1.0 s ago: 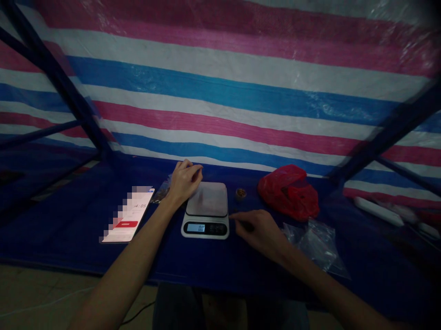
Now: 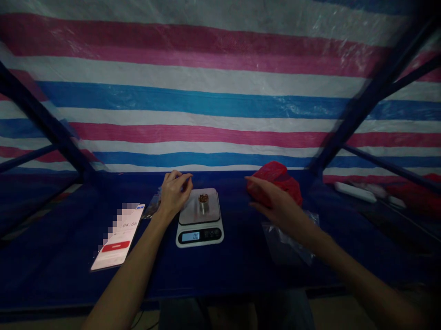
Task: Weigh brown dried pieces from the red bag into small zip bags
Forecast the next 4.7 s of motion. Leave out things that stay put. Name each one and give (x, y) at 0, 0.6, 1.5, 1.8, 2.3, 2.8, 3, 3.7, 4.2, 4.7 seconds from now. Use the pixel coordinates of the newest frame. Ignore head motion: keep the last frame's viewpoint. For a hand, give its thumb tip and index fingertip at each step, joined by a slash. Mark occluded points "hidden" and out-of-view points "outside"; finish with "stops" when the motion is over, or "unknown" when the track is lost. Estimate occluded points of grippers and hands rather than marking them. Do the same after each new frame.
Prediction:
small clear plastic cup: (203, 201) (203, 201) (203, 201) (203, 201) (203, 201) (203, 201) (203, 201) (214, 192) stops
small clear zip bag: (305, 231) (306, 228) (216, 183) (204, 182) (197, 183) (192, 183) (192, 182) (202, 194) stops
portion of brown dried pieces: (203, 198) (203, 198) (203, 198) (203, 198) (203, 198) (203, 198) (203, 198) (213, 191) (215, 190) (208, 193)
left hand: (190, 179)/(193, 176) (183, 175)/(185, 173) (212, 197)/(215, 178) (201, 186)/(209, 167) (216, 202)/(223, 195) (195, 185)/(197, 172) (192, 185)/(196, 173) (206, 195)/(209, 186) (209, 196)/(210, 188) (210, 196)/(210, 188)
right hand: (253, 202)/(248, 176) (311, 231)/(308, 226) (229, 197)/(219, 196) (214, 203)/(202, 198) (211, 218)/(204, 211) (211, 205)/(215, 180) (202, 212)/(206, 187) (212, 198)/(211, 187) (213, 196)/(214, 186) (218, 196)/(203, 189)

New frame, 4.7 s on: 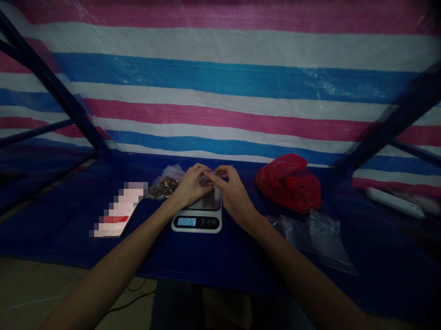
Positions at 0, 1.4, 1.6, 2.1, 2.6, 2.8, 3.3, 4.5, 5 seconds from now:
small clear plastic cup: (216, 178) (245, 198) stops
small clear zip bag: (205, 181) (230, 180) (242, 187) (240, 189) (239, 195) (240, 194) (243, 199) (174, 177) (174, 179)
portion of brown dried pieces: (209, 181) (229, 186) (242, 194) (241, 195) (240, 201) (240, 201) (244, 206) (171, 186) (171, 185)
left hand: (212, 184)/(213, 175) (239, 163)/(232, 169) (247, 171)/(239, 173) (236, 172)/(234, 179) (242, 180)/(239, 188) (240, 178)/(237, 186) (244, 183)/(238, 192) (175, 162)/(173, 154) (174, 160)/(178, 153)
right hand: (219, 185)/(203, 174) (245, 181)/(246, 178) (251, 169)/(249, 180) (250, 176)/(248, 183) (247, 180)/(245, 189) (248, 180)/(245, 187) (246, 182)/(244, 190) (302, 179)/(296, 179) (282, 190)/(269, 185)

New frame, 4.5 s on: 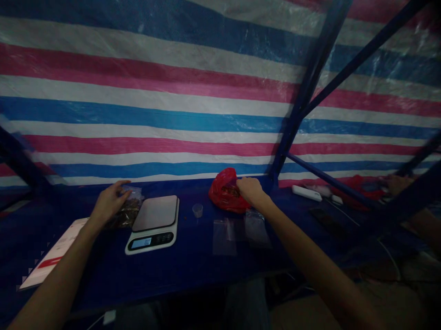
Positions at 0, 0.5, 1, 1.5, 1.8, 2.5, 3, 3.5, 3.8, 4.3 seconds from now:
small clear plastic cup: (198, 211) (198, 211) (198, 211) (197, 209) (193, 202) stops
left hand: (132, 189)/(131, 181) (129, 187)/(134, 180) (137, 192)/(145, 188) (199, 213)/(201, 203) (195, 207)/(198, 200) (166, 195)/(172, 194) (170, 199)/(176, 198) stops
right hand: (237, 186)/(235, 188) (229, 198)/(220, 196) (234, 199)/(223, 197) (227, 191)/(223, 193) (230, 186)/(226, 188) (194, 199)/(192, 200) (192, 203)/(188, 203) (237, 192)/(230, 195) unknown

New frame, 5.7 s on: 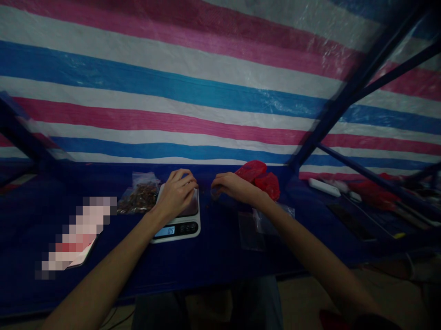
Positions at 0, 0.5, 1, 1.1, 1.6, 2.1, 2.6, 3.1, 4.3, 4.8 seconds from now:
left hand: (193, 187)/(199, 189) (200, 185)/(202, 182) (201, 188)/(201, 184) (201, 185)/(202, 184) (199, 184)/(203, 184) (212, 177)/(216, 177) (213, 183)/(216, 183) (215, 191)/(220, 188) (191, 184)/(199, 178) (187, 183)/(194, 176)
right hand: (217, 189)/(211, 191) (230, 183)/(223, 180) (230, 187)/(229, 188) (228, 186)/(227, 187) (215, 189)/(213, 188) (204, 197)/(199, 193) (202, 205)/(201, 203) (221, 182)/(218, 181) (261, 190)/(258, 192) (245, 182)/(240, 184)

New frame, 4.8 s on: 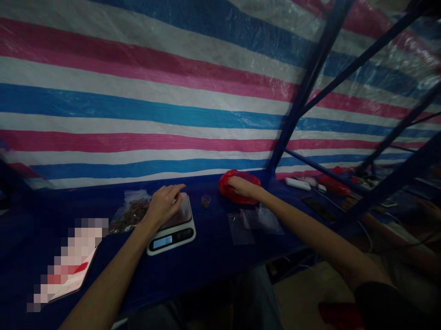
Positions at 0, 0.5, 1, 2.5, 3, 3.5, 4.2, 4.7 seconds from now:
left hand: (179, 194)/(185, 187) (179, 192)/(184, 186) (178, 192)/(182, 191) (181, 193)/(185, 195) stops
right hand: (231, 187)/(227, 189) (230, 176)/(225, 176) (205, 199)/(204, 202) (243, 186)/(236, 189) (233, 180)/(230, 182) (210, 197)/(207, 197) (243, 186)/(240, 183) (237, 184)/(232, 186)

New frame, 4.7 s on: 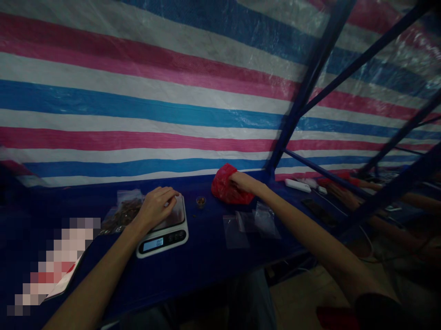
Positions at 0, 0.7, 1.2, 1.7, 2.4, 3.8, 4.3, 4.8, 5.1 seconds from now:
right hand: (234, 184)/(229, 186) (201, 199)/(199, 201) (239, 185)/(235, 188) unknown

